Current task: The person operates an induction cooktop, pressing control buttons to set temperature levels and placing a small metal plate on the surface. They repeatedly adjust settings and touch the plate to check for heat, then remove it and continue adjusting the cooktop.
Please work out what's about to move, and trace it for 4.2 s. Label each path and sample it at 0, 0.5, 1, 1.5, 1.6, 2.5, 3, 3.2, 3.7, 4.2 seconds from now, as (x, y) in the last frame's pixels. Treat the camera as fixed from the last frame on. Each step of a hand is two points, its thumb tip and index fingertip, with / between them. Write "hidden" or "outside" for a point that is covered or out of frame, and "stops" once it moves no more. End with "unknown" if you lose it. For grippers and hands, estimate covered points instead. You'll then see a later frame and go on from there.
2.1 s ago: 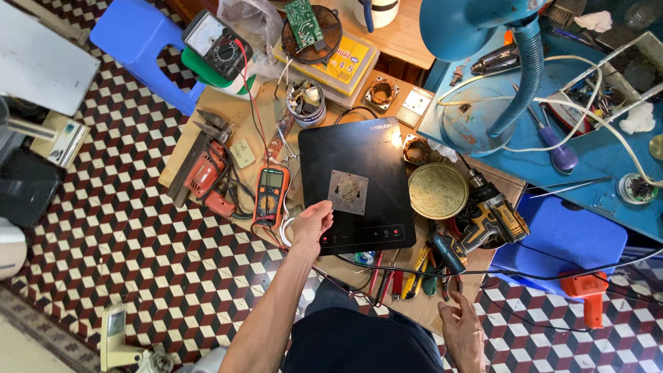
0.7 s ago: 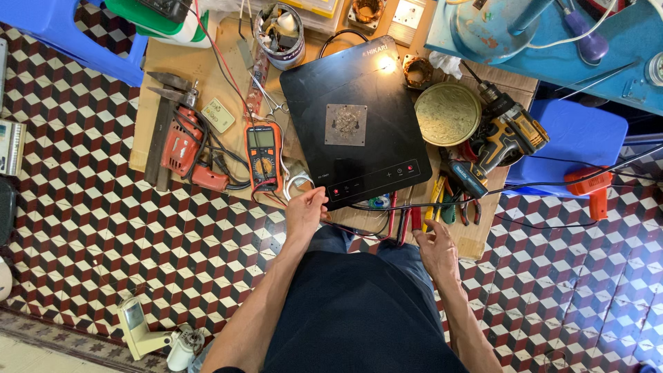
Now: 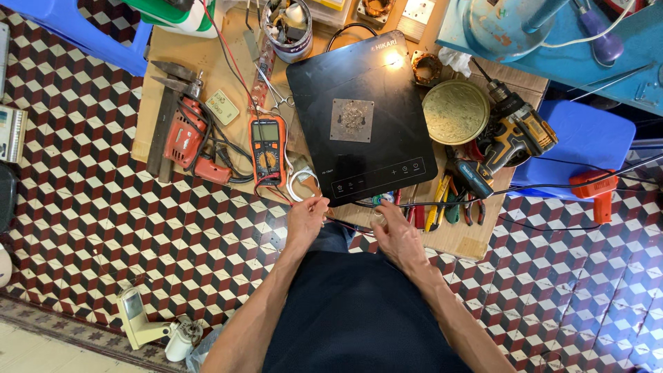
left hand: (326, 199)/(326, 202) (320, 201)/(323, 215) (336, 180)/(335, 165) (342, 163)/(349, 142) (341, 165)/(349, 144) (347, 147)/(356, 128) (333, 158)/(336, 142) (315, 176)/(317, 169) (288, 216)/(303, 220) (325, 243)/(314, 234)
right hand: (373, 223)/(378, 206) (362, 224)/(362, 214) (362, 228)/(362, 217) (379, 234)/(380, 223) (379, 233)/(380, 222) (383, 237)/(384, 225) (378, 239)/(378, 225) (373, 238)/(372, 221) (386, 224)/(384, 208) (393, 235)/(387, 220)

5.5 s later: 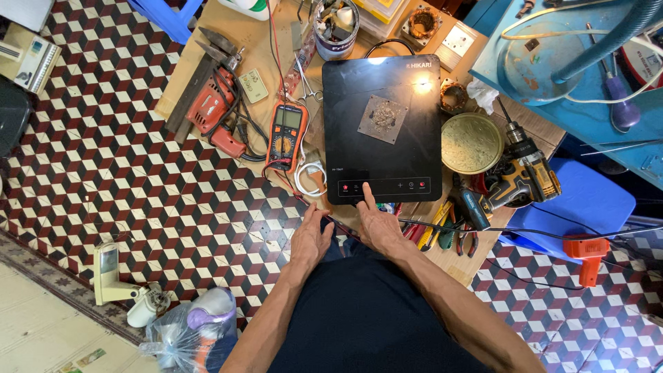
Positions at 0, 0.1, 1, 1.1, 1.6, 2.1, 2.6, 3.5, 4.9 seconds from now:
left hand: (332, 224)/(326, 209) (331, 227)/(326, 213) (333, 232)/(326, 219) (333, 232)/(327, 219) (333, 233)/(327, 220) (333, 233)/(328, 220) (333, 234)/(326, 221) (334, 234)/(328, 221) (329, 237)/(323, 225)

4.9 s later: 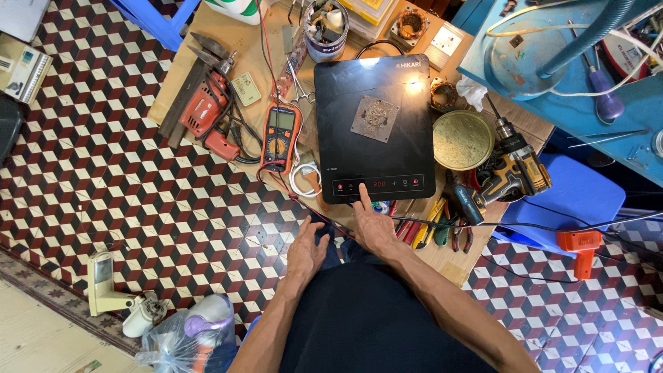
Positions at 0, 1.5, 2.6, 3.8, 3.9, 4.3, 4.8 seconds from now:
left hand: (327, 238)/(320, 227) (323, 207)/(322, 195) (377, 138)/(375, 99) (368, 135)/(365, 94) (369, 136)/(367, 93) (356, 108)/(365, 90) (355, 97)/(360, 97)
right hand: (362, 229)/(361, 212) (362, 215)/(362, 196) (386, 233)/(399, 224) stops

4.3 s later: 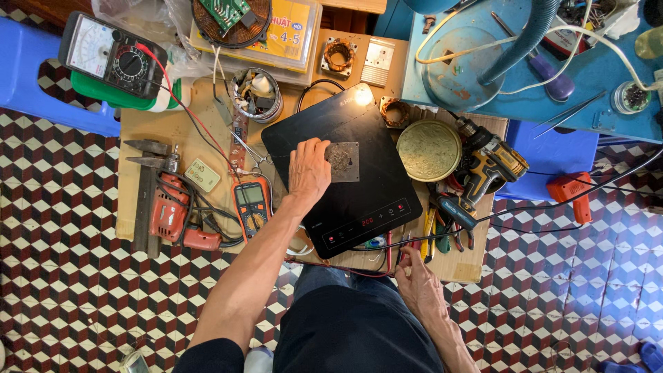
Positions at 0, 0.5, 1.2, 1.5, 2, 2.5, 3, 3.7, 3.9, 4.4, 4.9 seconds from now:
left hand: (325, 162)/(327, 143) (318, 148)/(323, 145) (360, 186)/(359, 148) (364, 184)/(362, 149) (364, 175)/(360, 140) (348, 163)/(341, 136) (310, 212)/(304, 200) (343, 215)/(335, 202) (334, 212)/(327, 199) (296, 250)/(285, 238) (353, 268)/(351, 256)
right hand: (400, 268)/(405, 249) (400, 267)/(405, 250) (399, 265)/(404, 248) (406, 274)/(411, 257) (406, 272)/(411, 255) (400, 269)/(404, 252) (383, 253)/(382, 234) (388, 249)/(389, 233) (389, 248)/(390, 230) (375, 179)/(373, 164) (399, 247)/(394, 235)

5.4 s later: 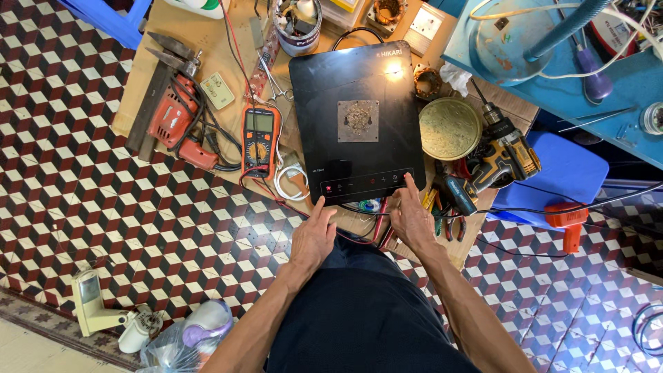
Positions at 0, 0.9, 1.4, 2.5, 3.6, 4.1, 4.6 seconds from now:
left hand: (334, 225)/(333, 210) (333, 233)/(330, 221) (335, 217)/(335, 204) (313, 221)/(319, 208) (338, 190)/(333, 183) (314, 152)/(320, 148) (324, 151)/(325, 143)
right hand: (397, 209)/(400, 194) (398, 221)/(399, 208) (399, 234)/(405, 218) (300, 227)/(326, 203) (235, 236)/(262, 202) (362, 190)/(364, 182) (369, 148)/(375, 140)

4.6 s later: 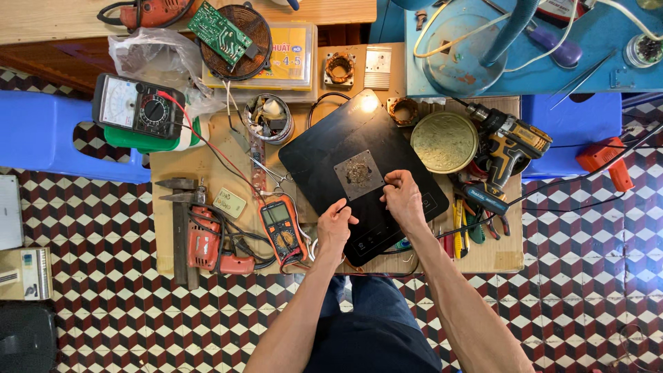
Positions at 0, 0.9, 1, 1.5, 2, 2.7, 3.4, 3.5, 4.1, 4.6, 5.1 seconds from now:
small square metal plate: (358, 174) (357, 177) (357, 182) (348, 211) (344, 213) (349, 199) stops
left hand: (349, 208)/(344, 199) (351, 205)/(346, 200) (348, 208)/(345, 203) (323, 230)/(317, 224) (325, 232)/(326, 233) (298, 228)/(296, 229) (311, 233)/(307, 219) (315, 229)/(309, 211) (336, 237)/(330, 214) (399, 249)/(395, 231) (624, 304)/(622, 274)
right hand: (387, 187)/(388, 177) (380, 193)/(383, 181) (378, 198)/(381, 187) (365, 237)/(368, 224) (361, 245)/(364, 230) (388, 281)/(391, 267) (365, 237)/(372, 223) (366, 237)/(372, 223) (382, 265)/(386, 250) (449, 274)/(436, 284) (598, 263)/(556, 239)

